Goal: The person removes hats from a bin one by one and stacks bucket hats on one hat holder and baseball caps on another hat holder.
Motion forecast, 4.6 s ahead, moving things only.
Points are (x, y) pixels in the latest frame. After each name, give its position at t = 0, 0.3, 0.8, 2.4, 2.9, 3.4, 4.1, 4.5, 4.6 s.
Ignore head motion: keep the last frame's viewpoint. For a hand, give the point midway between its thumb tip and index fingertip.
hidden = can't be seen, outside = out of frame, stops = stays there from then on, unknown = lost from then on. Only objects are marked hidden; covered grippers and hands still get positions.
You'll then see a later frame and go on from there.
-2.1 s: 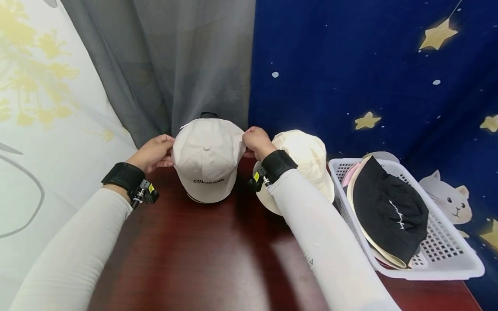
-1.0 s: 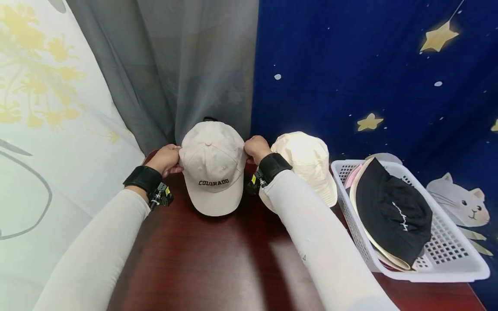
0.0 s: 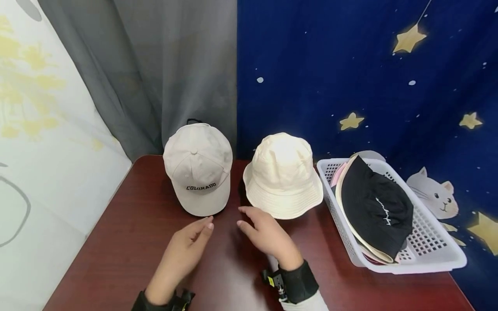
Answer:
black bucket hat with cream lining: (374, 207) (374, 207) (374, 207) (373, 207) (372, 205) (370, 203) (368, 193) (370, 174) hidden
left hand: (216, 220) (226, 232) (240, 241) (362, 257) (362, 256) (363, 256) (369, 249) (342, 194) unknown
right hand: (242, 215) (246, 227) (256, 237) (403, 188) unknown

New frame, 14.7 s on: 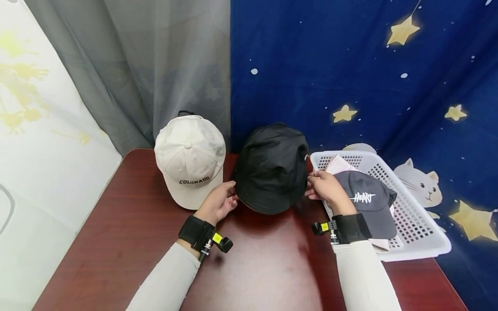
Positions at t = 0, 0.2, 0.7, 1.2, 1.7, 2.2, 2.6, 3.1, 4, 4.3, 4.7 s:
dark gray Heart baseball cap: (367, 200) (367, 200) (367, 200) (367, 200) (363, 202) (363, 202) (362, 203) (366, 170) (337, 200) (314, 200) (291, 192)
left hand: (240, 183) (239, 185) (291, 231) (372, 256) (357, 248) (358, 247) (357, 247) (360, 252) (291, 217) (276, 220) (258, 217)
right hand: (312, 177) (313, 178) (363, 163) (368, 175) (373, 180) (376, 181) (378, 181) (397, 150) (380, 186) (374, 185) (333, 191)

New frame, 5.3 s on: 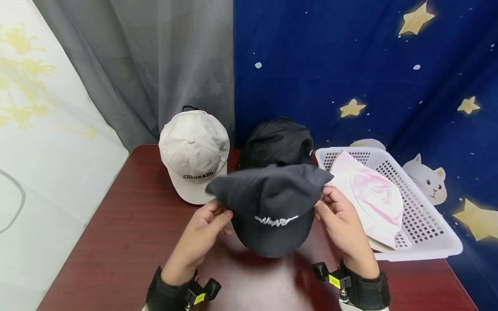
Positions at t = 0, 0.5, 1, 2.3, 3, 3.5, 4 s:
dark gray Heart baseball cap: (272, 208) (259, 220) (260, 243) (256, 229) (252, 228) (252, 227) (241, 218)
left hand: (237, 211) (223, 202) (227, 222) (206, 212) (200, 207) (200, 207) (194, 200)
right hand: (317, 200) (308, 206) (304, 206) (316, 203) (304, 199) (306, 201) (293, 191)

